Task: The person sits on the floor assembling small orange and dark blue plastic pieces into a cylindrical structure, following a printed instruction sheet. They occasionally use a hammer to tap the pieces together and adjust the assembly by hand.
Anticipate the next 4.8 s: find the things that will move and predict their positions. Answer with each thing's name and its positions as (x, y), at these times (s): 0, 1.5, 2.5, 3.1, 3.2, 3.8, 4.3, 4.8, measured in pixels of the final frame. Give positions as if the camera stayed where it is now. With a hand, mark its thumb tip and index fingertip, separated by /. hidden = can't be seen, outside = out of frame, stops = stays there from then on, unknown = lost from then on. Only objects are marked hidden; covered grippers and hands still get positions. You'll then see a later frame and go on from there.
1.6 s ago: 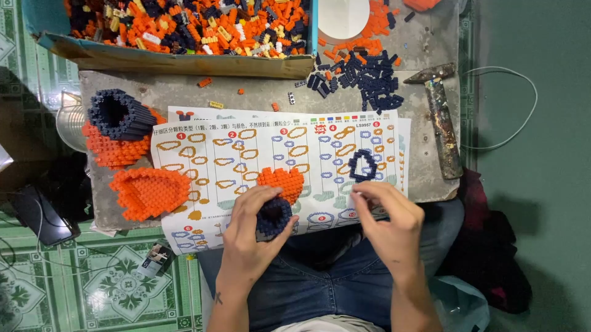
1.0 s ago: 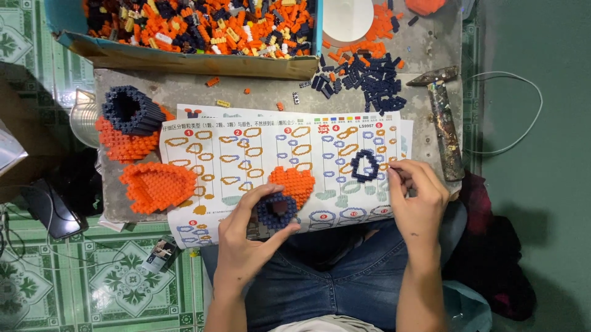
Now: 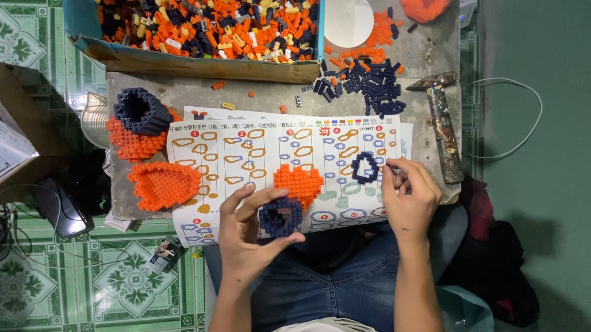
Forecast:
orange and dark blue brick assembly: (290, 198) (285, 201) (291, 187) (289, 185) (289, 183) (287, 178) (286, 178) (282, 177)
small dark blue brick: (382, 167) (391, 162) (306, 196) (301, 192) (299, 191) hidden hidden hidden
left hand: (300, 239)/(256, 187) (291, 230)/(272, 196) (300, 222)/(287, 186) (297, 220)/(284, 181) (295, 218)/(283, 179) (292, 202)/(281, 168) (282, 206)/(276, 180) (291, 194)/(278, 189)
right hand: (387, 172)/(388, 163) (391, 169)/(397, 161) (315, 209)/(312, 198) (311, 214)/(305, 197) (310, 214)/(303, 197) (326, 183)/(316, 180) (420, 168)/(447, 139) (448, 157)/(455, 117)

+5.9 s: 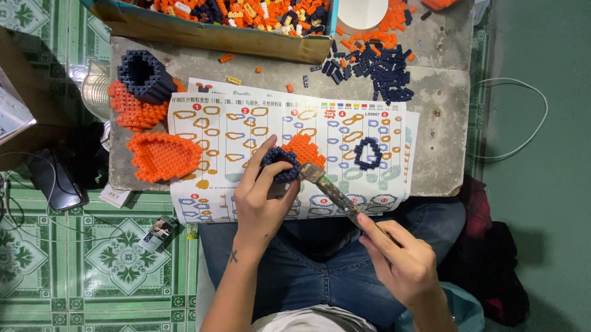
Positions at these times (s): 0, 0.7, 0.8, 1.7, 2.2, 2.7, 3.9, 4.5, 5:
orange and dark blue brick assembly: (291, 160) (289, 161) (289, 160) (285, 160) (300, 166) (311, 162) (311, 162) (315, 206) (326, 240)
worn hammer: (340, 200) (336, 200) (340, 202) (440, 143) (432, 139) (436, 150) stops
dark blue brick ring: (368, 153) (368, 153) (368, 153) (368, 153) (368, 153) (349, 170) (325, 175) hidden hidden
left hand: (296, 181)/(289, 167) (296, 180)/(287, 167) (299, 180)/(288, 167) (312, 182)/(278, 148) (327, 198)/(296, 163) (307, 186)/(308, 163) (314, 191)/(314, 167) (323, 247)/(311, 195) (328, 274)/(320, 228)
right hand: (364, 238)/(360, 215) (358, 240)/(357, 215) (362, 244)/(362, 219) (443, 182)/(449, 155) (394, 177)/(412, 145) (342, 186)/(347, 160) (325, 193)/(321, 152) (319, 273)/(338, 224) (330, 277)/(342, 214)

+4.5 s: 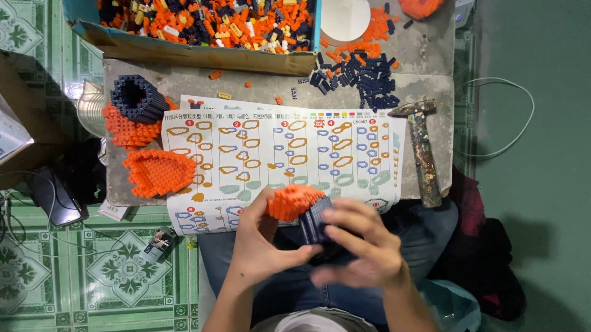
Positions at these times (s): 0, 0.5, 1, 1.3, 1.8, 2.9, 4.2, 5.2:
orange and dark blue brick assembly: (305, 212) (316, 245) (315, 252) (312, 253) (315, 251) (308, 214) (315, 272) (312, 262)
left hand: (314, 252)/(300, 202) (320, 278)/(308, 234) (314, 281)/(291, 237) (312, 279)/(291, 236) (318, 281)/(302, 236) (307, 235)/(291, 182) (317, 293)/(328, 243) (307, 265)/(313, 229)
right hand: (312, 278)/(328, 229) (321, 281)/(331, 220) (323, 297)/(329, 221) (318, 289)/(327, 227) (328, 283)/(330, 221) (307, 259)/(315, 240) (311, 290)/(333, 241) (308, 279)/(326, 236)

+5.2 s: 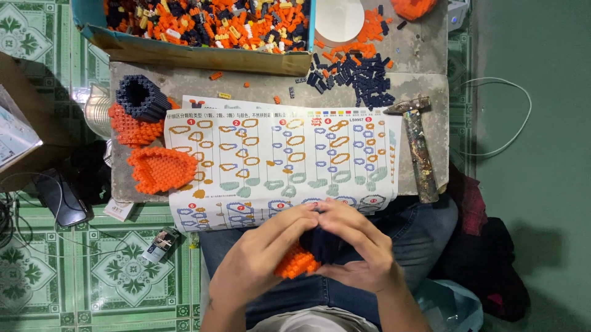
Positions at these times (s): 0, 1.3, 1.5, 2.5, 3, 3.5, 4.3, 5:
orange and dark blue brick assembly: (310, 251) (304, 253) (305, 248) (313, 271) (326, 273) (329, 276) (315, 242) (317, 233)
left hand: (306, 255)/(311, 218) (309, 260)/(314, 230) (308, 254)/(313, 220) (312, 291)/(321, 237) (323, 279)/(320, 224) (322, 280)/(317, 238) (306, 297)/(319, 214) (299, 274)/(309, 205)
right hand: (307, 268)/(323, 225) (298, 277)/(319, 240) (302, 270)/(321, 230) (319, 267)/(327, 231) (334, 273)/(343, 228) (332, 267)/(332, 230) (321, 251)/(340, 232) (314, 257)/(347, 213)

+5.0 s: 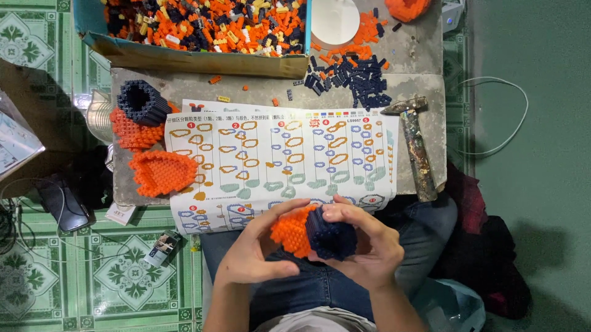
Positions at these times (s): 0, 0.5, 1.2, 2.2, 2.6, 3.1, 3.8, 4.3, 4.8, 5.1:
orange and dark blue brick assembly: (314, 232) (312, 239) (318, 246) (302, 201) (290, 178) (281, 157) (282, 153) (283, 155) (285, 157) (289, 154)
left hand: (297, 274)/(306, 205) (313, 276)/(305, 216) (310, 270)/(307, 228) (313, 242)/(300, 192) (297, 205)/(294, 164) (292, 177)/(282, 140) (294, 176)/(283, 139) (288, 175)/(285, 137) (292, 179)/(290, 141) (296, 174)/(291, 138)
right hand: (312, 257)/(343, 212) (339, 281)/(334, 207) (306, 288)/(324, 241) (320, 226)/(319, 185) (330, 229)/(333, 191) (343, 194)/(354, 170) stops

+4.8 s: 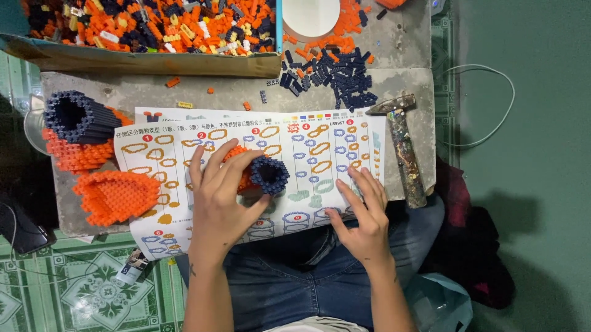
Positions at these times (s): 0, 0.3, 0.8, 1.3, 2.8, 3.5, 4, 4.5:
orange and dark blue brick assembly: (258, 172) (262, 168) (277, 170) (282, 173) (290, 176) (289, 174) (287, 171) (291, 179)
left hand: (267, 195)/(262, 154) (272, 190)/(264, 150) (284, 197)/(279, 154) (292, 202)/(288, 160) (292, 198)/(305, 171) (296, 205)/(299, 166) (293, 203)/(300, 162) (295, 208)/(302, 167)
right hand: (327, 209)/(337, 182) (327, 209)/(338, 182) (328, 211)/(339, 184) (334, 215)/(343, 184) (309, 200)/(287, 150) (312, 191)/(292, 154) (313, 189)/(302, 172) (316, 202)/(292, 184)

